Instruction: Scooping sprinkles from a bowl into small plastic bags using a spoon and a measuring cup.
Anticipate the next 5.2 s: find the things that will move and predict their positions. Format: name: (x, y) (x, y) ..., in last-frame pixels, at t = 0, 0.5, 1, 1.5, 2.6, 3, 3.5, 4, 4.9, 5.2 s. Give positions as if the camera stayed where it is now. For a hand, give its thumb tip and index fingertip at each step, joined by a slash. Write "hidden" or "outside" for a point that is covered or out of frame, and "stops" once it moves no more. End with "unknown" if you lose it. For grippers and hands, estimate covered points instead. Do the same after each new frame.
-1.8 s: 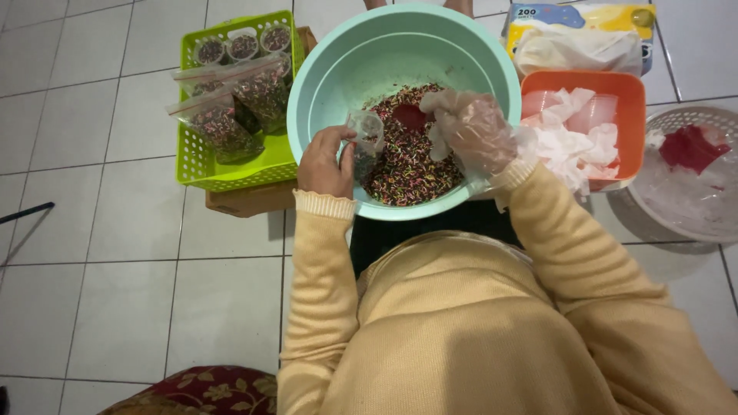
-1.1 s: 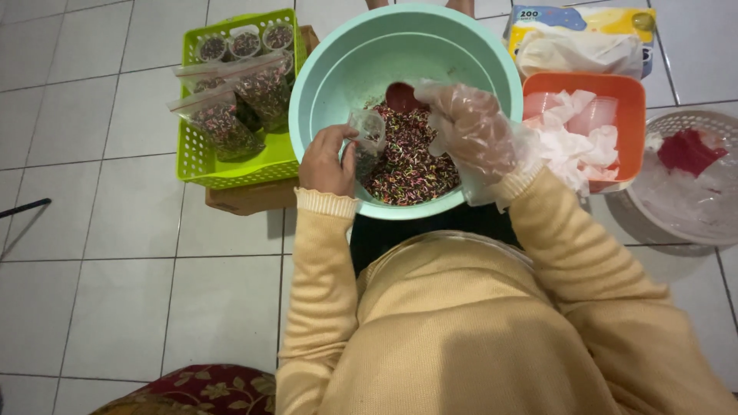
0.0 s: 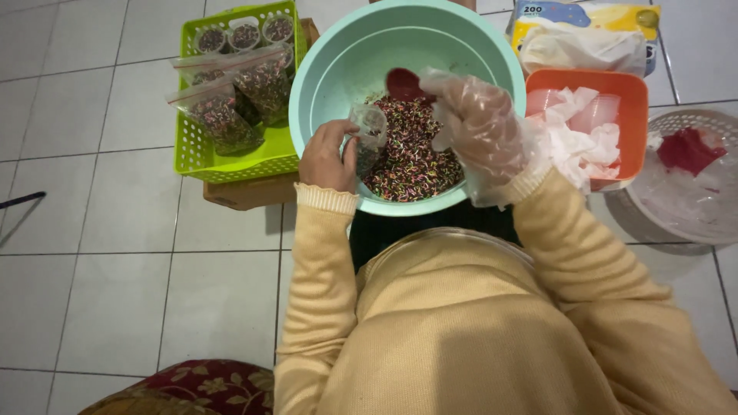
dark red plastic spoon: (406, 85) (416, 112) (397, 83) (404, 111) (437, 89) (430, 104) (419, 122) (421, 121) (421, 118) (424, 116)
right hand: (441, 127)/(425, 88) (450, 100)/(428, 103) (438, 92)/(410, 88) (428, 91)/(415, 97) (449, 99)/(431, 80) (438, 121)/(419, 111) (448, 154)/(425, 135) (488, 130)/(445, 124) (475, 118)/(443, 119) (465, 127)/(438, 115)

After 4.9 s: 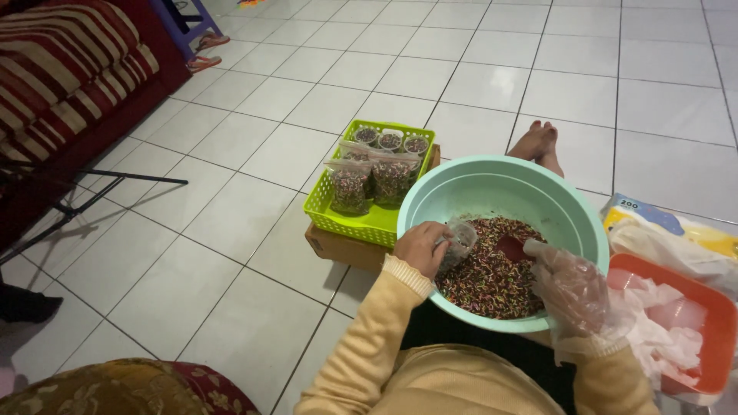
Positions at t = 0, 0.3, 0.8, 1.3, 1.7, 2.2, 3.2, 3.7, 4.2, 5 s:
dark red plastic spoon: (512, 248) (512, 248) (517, 250) (513, 250) (513, 250) (514, 248) (535, 206) (528, 228) (527, 230) (531, 235)
right hand: (560, 267)/(531, 257) (545, 271)/(525, 252) (552, 277)/(536, 259) (567, 293)/(558, 277) (571, 295)/(567, 281) (507, 267)/(509, 255) (546, 262)/(524, 261) (597, 269)/(564, 222) (585, 225)/(548, 208) (570, 230)/(556, 229)

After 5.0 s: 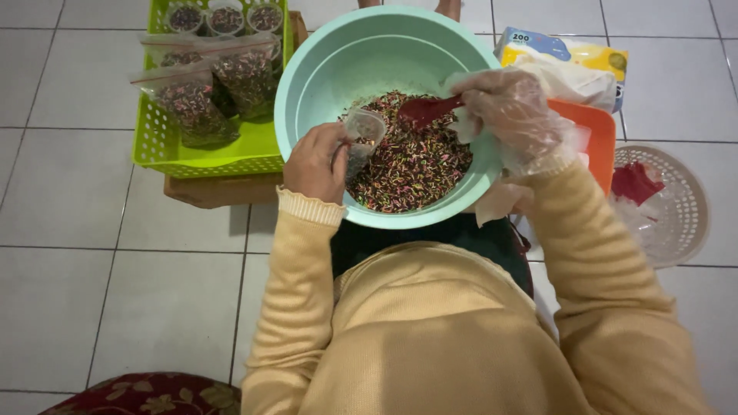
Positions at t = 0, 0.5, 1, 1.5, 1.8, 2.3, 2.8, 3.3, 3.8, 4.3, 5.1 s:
dark red plastic spoon: (427, 110) (411, 93) (419, 111) (396, 110) (400, 117) (402, 98) (410, 99) (415, 125) (404, 104) (409, 118) (394, 97)
right hand: (466, 91)/(451, 94) (457, 87)/(437, 84) (461, 102)/(440, 89) (431, 101)/(413, 101) (434, 109)/(413, 107) (445, 97)/(423, 94) (453, 92)/(446, 99) (448, 114)/(433, 115) (453, 100)/(437, 92) (433, 115)/(421, 111) (447, 91)/(425, 91)

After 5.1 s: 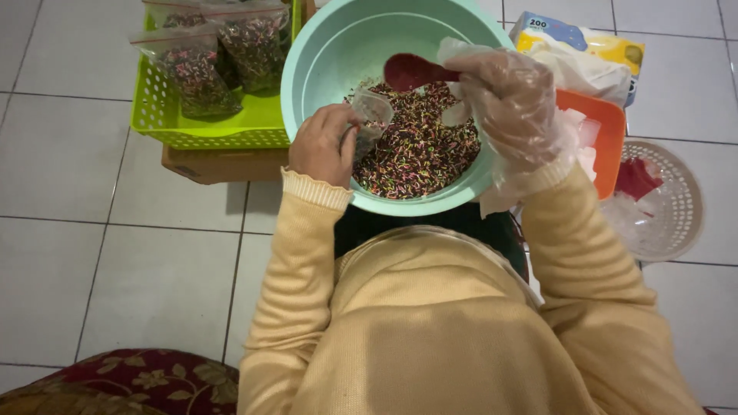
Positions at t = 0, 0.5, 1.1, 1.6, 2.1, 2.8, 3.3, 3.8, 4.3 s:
dark red plastic spoon: (413, 73) (418, 101) (427, 103) (429, 115) (417, 82) (434, 94) (411, 82) (423, 90) (412, 68)
right hand: (468, 69)/(447, 67) (455, 86)/(441, 87) (492, 112)/(454, 95) (485, 94)/(470, 97) (470, 85)/(456, 78) (489, 82)/(473, 78) (453, 80)/(434, 78) (473, 79)/(455, 80) (447, 44)/(429, 55)

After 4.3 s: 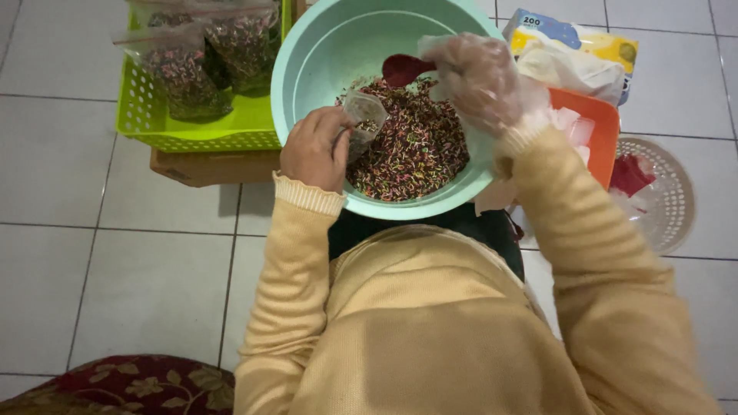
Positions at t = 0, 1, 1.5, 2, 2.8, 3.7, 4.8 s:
dark red plastic spoon: (405, 69) (428, 97) (425, 94) (425, 63) (427, 110) (413, 100) (417, 97)
right hand: (440, 45)/(422, 55) (481, 99)/(461, 79) (463, 81)/(438, 86) (478, 60)/(477, 67) (486, 101)/(468, 94) (461, 109)/(453, 115) (476, 102)/(442, 91)

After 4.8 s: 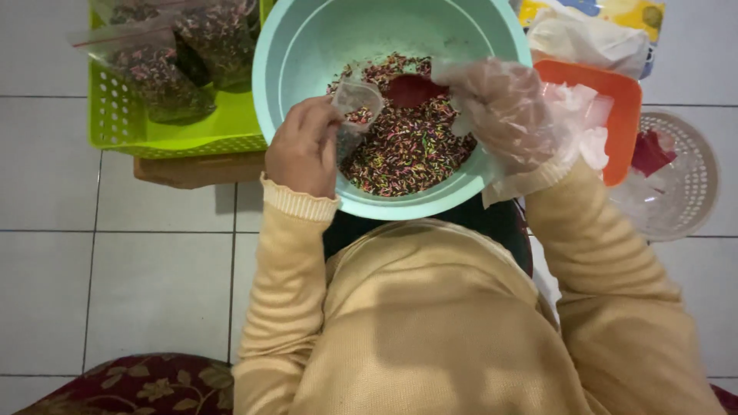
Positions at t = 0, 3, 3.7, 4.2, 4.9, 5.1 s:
dark red plastic spoon: (413, 90) (387, 73) (422, 106) (378, 80) (416, 110) (425, 92)
right hand: (480, 93)/(442, 82) (481, 150)/(442, 82) (462, 87)/(444, 92) (455, 137)/(416, 73) (457, 87)/(443, 96) (472, 71)/(455, 73)

